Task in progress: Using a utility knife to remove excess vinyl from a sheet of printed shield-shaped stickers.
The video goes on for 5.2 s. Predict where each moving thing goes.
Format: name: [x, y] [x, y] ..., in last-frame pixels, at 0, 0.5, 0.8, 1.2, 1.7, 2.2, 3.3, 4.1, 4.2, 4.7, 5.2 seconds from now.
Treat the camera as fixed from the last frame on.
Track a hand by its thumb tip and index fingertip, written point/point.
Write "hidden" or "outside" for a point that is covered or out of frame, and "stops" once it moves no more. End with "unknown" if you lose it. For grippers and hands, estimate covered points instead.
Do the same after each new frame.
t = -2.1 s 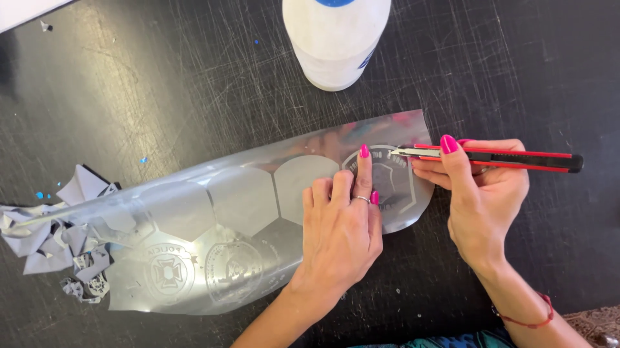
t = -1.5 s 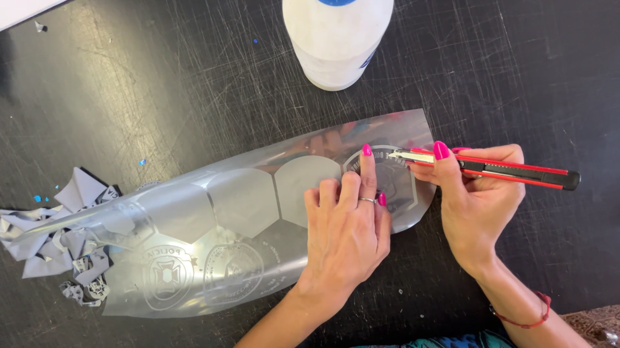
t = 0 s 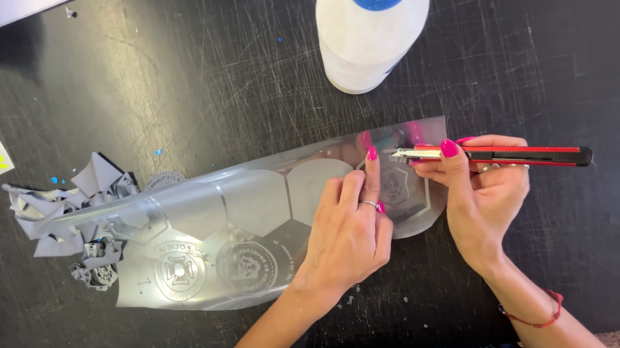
red and black utility knife: [492, 155] [488, 152] [489, 154] [507, 160] [509, 169] [504, 173] [467, 159] [471, 156] [472, 155] [434, 109] [400, 104]
left hand: [379, 208]/[373, 155] [385, 208]/[383, 155] [387, 207]/[385, 156] [397, 204]/[388, 160] [325, 247]/[337, 217] [392, 258]/[381, 238] [389, 250]/[368, 213] stops
right hand: [448, 141]/[461, 146] [441, 141]/[436, 164] [441, 141]/[442, 158] [467, 141]/[479, 149] [471, 153]/[481, 157] [463, 156]/[473, 160] [420, 163]/[434, 167] [431, 157]/[443, 155] [431, 157]/[444, 153] [398, 147]/[393, 119] [387, 137]/[414, 169]

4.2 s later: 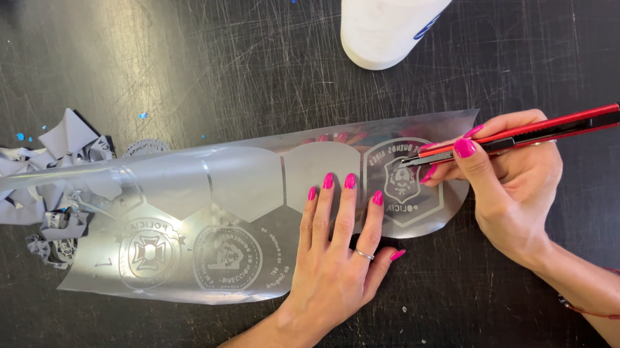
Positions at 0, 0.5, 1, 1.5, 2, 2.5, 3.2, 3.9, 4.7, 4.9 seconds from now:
red and black utility knife: [512, 139] [474, 79] [430, 74] [384, 112] [365, 124] [362, 126] [363, 122] [384, 102] [494, 153] [492, 154]
left hand: [399, 245]/[380, 199] [397, 246]/[375, 200] [396, 243]/[377, 197] [387, 247]/[372, 213] [382, 247]/[377, 206] [383, 250]/[382, 204] [384, 249]/[383, 202] [385, 249]/[377, 201] stops
right hand: [461, 139]/[476, 137] [424, 123]/[422, 90] [411, 113]/[438, 154] [384, 156]/[372, 143] [372, 165]/[364, 154] [371, 165]/[361, 155] [372, 160]/[361, 153] [383, 145]/[368, 137] [441, 160]/[431, 184] [438, 161]/[429, 186]

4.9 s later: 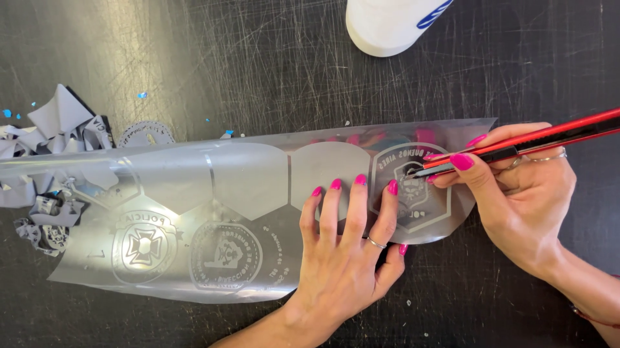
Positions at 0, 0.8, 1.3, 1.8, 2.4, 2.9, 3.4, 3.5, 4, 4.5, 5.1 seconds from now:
red and black utility knife: [515, 146] [514, 146] [512, 145] [515, 141] [509, 143] [522, 137] [517, 135] [520, 134] [537, 127] [524, 113] [428, 91]
left hand: [395, 241]/[390, 193] [396, 239]/[391, 191] [397, 240]/[392, 189] [395, 239]/[391, 186] [395, 238]/[387, 187] [393, 241]/[387, 187] [416, 234]/[399, 173] [419, 239]/[401, 171] [388, 259]/[384, 175] [386, 267]/[385, 197] [384, 264]/[388, 200]
right hand: [457, 152]/[446, 177] [457, 150]/[444, 172] [460, 149]/[446, 169] [471, 143]/[455, 172] [465, 143]/[451, 169] [485, 135]/[484, 154] [466, 138]/[452, 167] [466, 140]/[454, 172] [483, 128]/[485, 139] [453, 134]/[471, 118] [382, 115]/[408, 157]

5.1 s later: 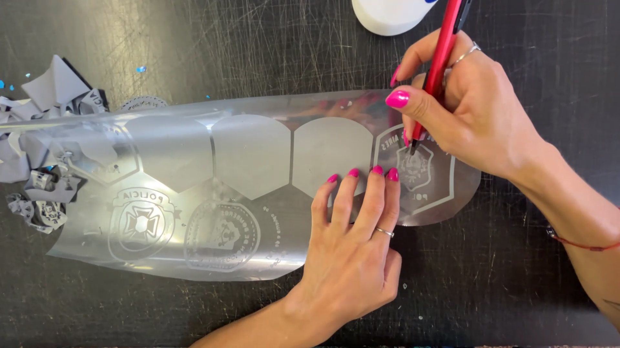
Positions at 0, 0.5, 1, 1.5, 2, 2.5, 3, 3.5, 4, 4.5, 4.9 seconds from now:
red and black utility knife: [438, 68] [423, 68] [497, 82] [522, 118] [533, 116] [534, 117] [474, 232] [477, 224] [476, 216] stops
left hand: [386, 244]/[393, 179] [391, 241]/[394, 179] [391, 240]/[392, 176] [395, 233]/[400, 171] [401, 228]/[404, 169] [396, 232]/[403, 171] [393, 234]/[393, 173] [394, 233]/[391, 175] [389, 222]/[387, 172] [391, 216]/[394, 160] [398, 213]/[400, 157]
right hand: [391, 92]/[414, 137] [379, 112]/[408, 140] [442, 82]/[457, 99] [475, 119]/[479, 129] [473, 124]/[451, 164] [476, 122]/[453, 162] [437, 219]/[461, 220] [452, 226]/[462, 215] [454, 219]/[456, 208] [460, 222]/[451, 206] [454, 219]/[455, 208]

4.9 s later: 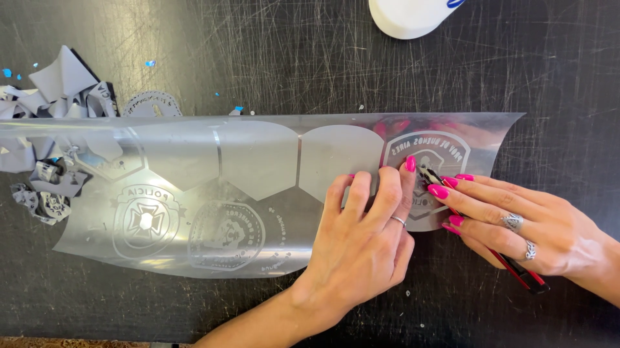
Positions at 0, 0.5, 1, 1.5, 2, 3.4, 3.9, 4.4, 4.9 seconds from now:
red and black utility knife: [482, 231] [485, 232] [556, 223] [545, 162] stops
right hand: [461, 231]/[462, 220] [465, 229]/[460, 218] [514, 212]/[540, 196] [499, 154]/[518, 151] [525, 149]/[484, 178] [520, 143]/[500, 187] [512, 142]/[494, 189] [517, 146]/[506, 173] [520, 142]/[502, 181]

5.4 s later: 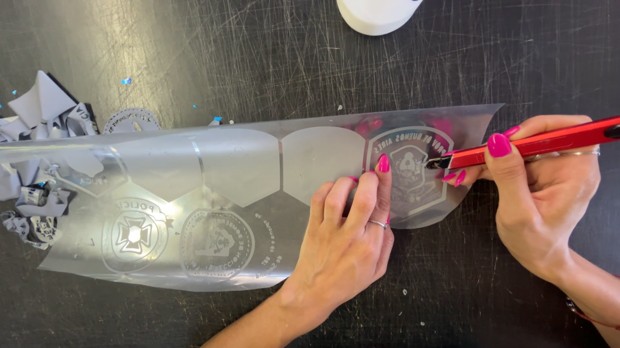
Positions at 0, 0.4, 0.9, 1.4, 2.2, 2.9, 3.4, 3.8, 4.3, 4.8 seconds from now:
red and black utility knife: [531, 145] [541, 170] [510, 142] [508, 145] [509, 145] [512, 145] [511, 145] [544, 141] [541, 149] [512, 150]
left hand: [382, 219]/[388, 171] [379, 218]/[383, 173] [383, 218]/[382, 170] [384, 218]/[381, 171] [385, 219]/[382, 171] [381, 218]/[387, 167] [392, 213]/[392, 164] [400, 212]/[389, 172] [382, 225]/[374, 164] [400, 245]/[387, 220]
right hand: [496, 135]/[480, 176] [521, 153]/[493, 189] [468, 134]/[471, 151] [469, 137]/[448, 177] [470, 138]/[454, 176] [470, 138]/[447, 174] [470, 140]/[446, 173] [510, 131]/[524, 131] [493, 141]/[482, 157] [479, 141]/[466, 196]

